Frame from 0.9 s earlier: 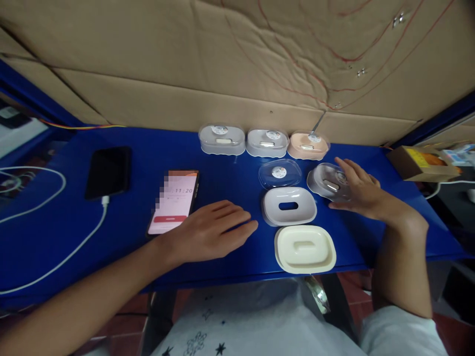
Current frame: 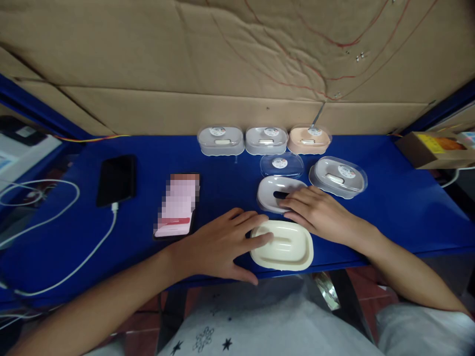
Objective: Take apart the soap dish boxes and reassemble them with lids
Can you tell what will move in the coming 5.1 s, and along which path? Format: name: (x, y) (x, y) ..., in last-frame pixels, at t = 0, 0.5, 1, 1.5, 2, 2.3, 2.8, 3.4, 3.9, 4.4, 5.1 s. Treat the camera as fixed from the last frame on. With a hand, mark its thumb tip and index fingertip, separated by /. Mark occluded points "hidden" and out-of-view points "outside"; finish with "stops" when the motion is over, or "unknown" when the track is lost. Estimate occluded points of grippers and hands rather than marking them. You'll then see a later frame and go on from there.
gray soap dish box with clear lid: (338, 177) (338, 177) (338, 177) (338, 177) (338, 177) (338, 177) (338, 177) (338, 177) (338, 177) (334, 177) (292, 183)
clear lid with sticker: (282, 165) (282, 165) (282, 165) (282, 176) (264, 196) (262, 204) (262, 204) (260, 208) (262, 205) (256, 195) (270, 219)
gray slotted soap dish tray: (282, 195) (276, 203) (264, 210) (261, 208) (262, 210) (263, 209) (262, 210) (261, 220) (262, 217) (256, 205) (271, 222)
cream soap dish base: (281, 244) (259, 218) (264, 211) (260, 208) (262, 208) (262, 208) (263, 208) (261, 217) (262, 214) (256, 204) hidden
left hand: (260, 284)/(272, 239) (251, 232)/(253, 194) (254, 232)/(259, 194) (249, 230)/(254, 188) (254, 233)/(245, 171) (254, 232)/(248, 172) (256, 229)/(252, 179) (241, 212)/(257, 196) (242, 216)/(252, 196) (229, 206)/(250, 190) (245, 241)/(260, 215)
right hand: (286, 215)/(280, 206) (283, 221)/(273, 212) (272, 240)/(258, 225) (285, 191)/(277, 170) (278, 221)/(267, 188) (271, 231)/(258, 201) (270, 238)/(258, 198) (274, 244)/(269, 199) (283, 223)/(273, 195) (328, 186)/(331, 153) (293, 204)/(286, 169)

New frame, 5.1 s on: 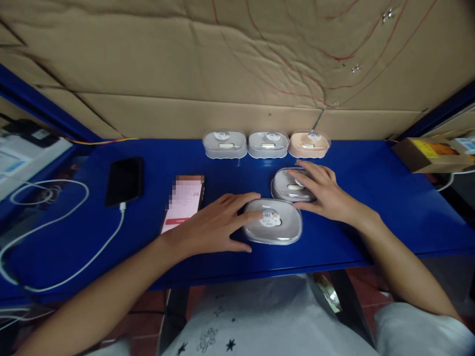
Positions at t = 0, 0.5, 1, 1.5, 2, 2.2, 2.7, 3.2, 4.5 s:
gray soap dish box with clear lid: (293, 185) (296, 186) (300, 183) (237, 142) (151, 135) (151, 135) (157, 129) stops
clear lid with sticker: (272, 220) (273, 220) (266, 211) (174, 143) hidden hidden hidden hidden hidden
gray slotted soap dish tray: (272, 223) (273, 223) (266, 215) (176, 150) (165, 156) (161, 157) (166, 152) stops
clear lid with sticker: (224, 141) (224, 141) (224, 141) (224, 141) (224, 141) (224, 141) (223, 141) (222, 142) (282, 193)
gray slotted soap dish tray: (225, 148) (225, 148) (225, 148) (225, 148) (225, 148) (225, 148) (212, 132) (222, 144) (281, 213)
clear lid with sticker: (268, 141) (268, 141) (268, 141) (268, 141) (268, 141) (268, 141) (268, 141) (278, 142) (276, 163)
gray slotted soap dish tray: (268, 148) (268, 148) (268, 148) (268, 148) (268, 148) (268, 148) (268, 148) (280, 147) (276, 169)
left hand: (247, 242)/(262, 216) (255, 243)/(264, 218) (253, 234)/(257, 207) (176, 161)/(157, 136) unknown
right hand: (294, 205)/(287, 172) (299, 205)/(290, 175) (300, 201)/(297, 166) (242, 168)/(237, 122) (161, 154)/(142, 118) (160, 152)/(145, 120) (210, 145)/(197, 125) (245, 162)/(238, 143) (292, 192)/(275, 174)

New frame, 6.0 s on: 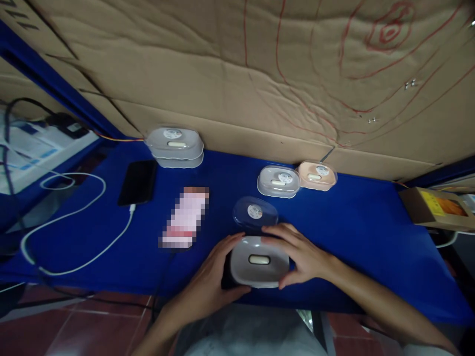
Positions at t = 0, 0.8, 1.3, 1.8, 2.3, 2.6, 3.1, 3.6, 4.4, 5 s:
gray slotted soap dish tray: (259, 262) (253, 235) (236, 221) stops
cream soap dish base: (259, 260) (237, 276) (240, 273) (237, 263) (232, 265) stops
clear lid with sticker: (279, 179) (279, 179) (275, 174) (295, 205) (290, 197) (285, 192) (282, 195) stops
gray slotted soap dish tray: (278, 185) (278, 185) (274, 180) (295, 210) (295, 231) (295, 231) (292, 253) (297, 255) (286, 227) (286, 227)
cream soap dish base: hidden hidden hidden hidden (295, 230) (295, 230) (293, 252) (290, 273) stops
peach soap dish box with clear lid: (317, 176) (317, 176) (317, 176) (317, 176) (317, 176) (317, 176) (317, 176) (317, 176) (317, 176) (277, 171)
left hand: (239, 283)/(241, 239) (216, 293)/(230, 264) (231, 289)/(241, 272) (230, 278)/(243, 265) (288, 291)/(299, 275) (286, 306)/(288, 293) (282, 302)/(293, 287) (284, 299)/(290, 287) (287, 309)/(294, 296) (289, 300)/(293, 294)
right hand: (275, 282)/(260, 236) (259, 269)/(250, 233) (271, 204)/(270, 177) (296, 224)/(297, 205) (293, 211)/(293, 195) (292, 215)/(287, 197) (294, 272)/(284, 240) (302, 277)/(291, 244) (308, 209)/(304, 185) (282, 181)/(281, 159)

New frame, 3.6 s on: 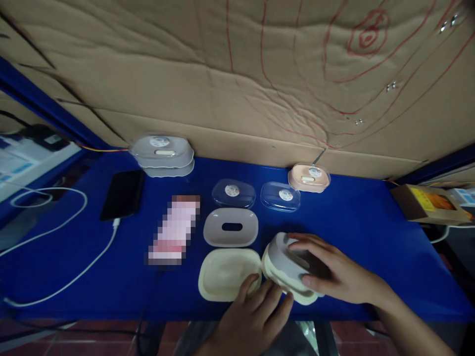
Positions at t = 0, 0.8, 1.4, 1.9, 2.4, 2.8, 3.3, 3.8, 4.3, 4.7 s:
clear lid with sticker: (234, 193) (234, 193) (234, 193) (234, 193) (234, 193) (234, 193) (243, 191) (240, 194) (237, 196) (250, 193)
clear lid with sticker: (281, 197) (281, 197) (281, 197) (281, 197) (281, 197) (281, 197) (284, 191) (289, 191) (288, 189) (292, 189)
gray slotted soap dish tray: (295, 261) (281, 231) stops
peach soap dish box with clear lid: (309, 178) (309, 178) (271, 174) (220, 169) (216, 167) stops
left hand: (284, 310)/(290, 296) (288, 320)/(294, 305) (290, 310)/(293, 303) (288, 308)/(295, 302) (236, 293)/(239, 275) (205, 240)/(219, 222) (240, 202)/(249, 189) (237, 211)/(247, 188) (233, 216)/(243, 192) (246, 205)/(255, 187)
right hand: (301, 285)/(288, 250) (304, 211)/(298, 187) (276, 184)/(274, 162) (232, 172)/(228, 158) (278, 245)/(264, 224) (292, 219)/(280, 208) (289, 207)/(289, 189) (293, 205)/(292, 186) (281, 229)/(272, 210) (297, 203)/(291, 198)

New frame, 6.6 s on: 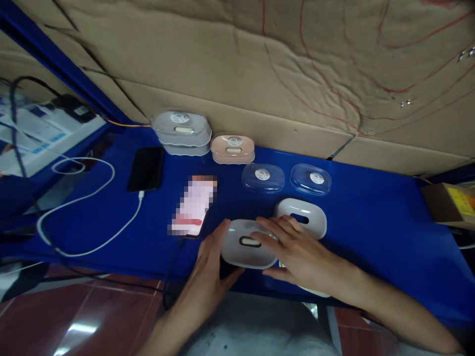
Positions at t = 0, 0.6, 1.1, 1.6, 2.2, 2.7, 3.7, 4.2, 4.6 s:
clear lid with sticker: (263, 178) (261, 177) (244, 218) (243, 227) (245, 228) (243, 227) (246, 230) (245, 228) (268, 162)
gray slotted soap dish tray: (250, 244) (252, 239) (241, 231) (242, 232) (243, 233) (241, 233) (245, 234) (245, 232) (266, 167)
cream soap dish base: (250, 242) (253, 237) (242, 230) hidden hidden hidden hidden hidden hidden
left hand: (235, 261)/(228, 222) (238, 255)/(235, 224) (232, 250)/(213, 215) (233, 249)/(216, 213) (236, 251)/(219, 215) (234, 251)/(217, 215) (225, 250)/(212, 216) (198, 203)/(197, 187) (191, 150)/(196, 141)
right hand: (264, 269)/(252, 237) (264, 218)/(253, 190) (253, 243)/(244, 201) (250, 256)/(242, 218) (254, 257)/(244, 216) (253, 257)/(245, 217) (253, 254)/(244, 219) (254, 253)/(243, 219) (269, 188)/(270, 155)

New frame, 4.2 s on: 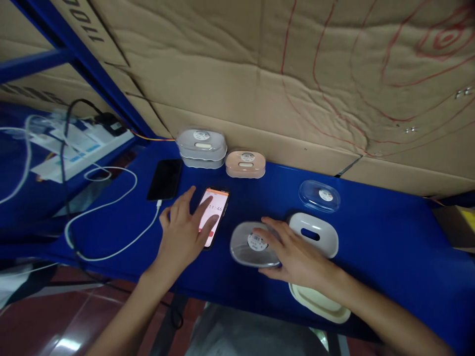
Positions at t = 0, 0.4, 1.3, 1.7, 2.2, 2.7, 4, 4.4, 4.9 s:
clear lid with sticker: (255, 242) (279, 178) (283, 170) stops
gray slotted soap dish tray: (255, 246) (278, 183) (282, 175) stops
gray slotted soap dish tray: (313, 234) (313, 234) (313, 234) (313, 234) (313, 234) (313, 234) (302, 222) (268, 245) (266, 241)
cream soap dish base: (320, 299) (320, 299) (320, 299) (320, 299) (320, 299) (317, 286) (262, 245) (258, 247) (266, 244)
left hand: (212, 215)/(211, 199) (212, 166)/(216, 158) (233, 191)/(235, 191) (235, 192)/(237, 192) (237, 193)/(239, 195) (241, 204)/(245, 205) (257, 216)/(268, 234) (259, 223)/(271, 230) (260, 231)/(267, 231)
right hand: (263, 269)/(254, 232) (280, 203)/(282, 172) (289, 191)/(290, 163) (296, 185)/(295, 163) (293, 185)/(294, 161) (313, 304)/(303, 269) (298, 247)/(293, 218) (265, 273)/(261, 248) (280, 255)/(275, 220)

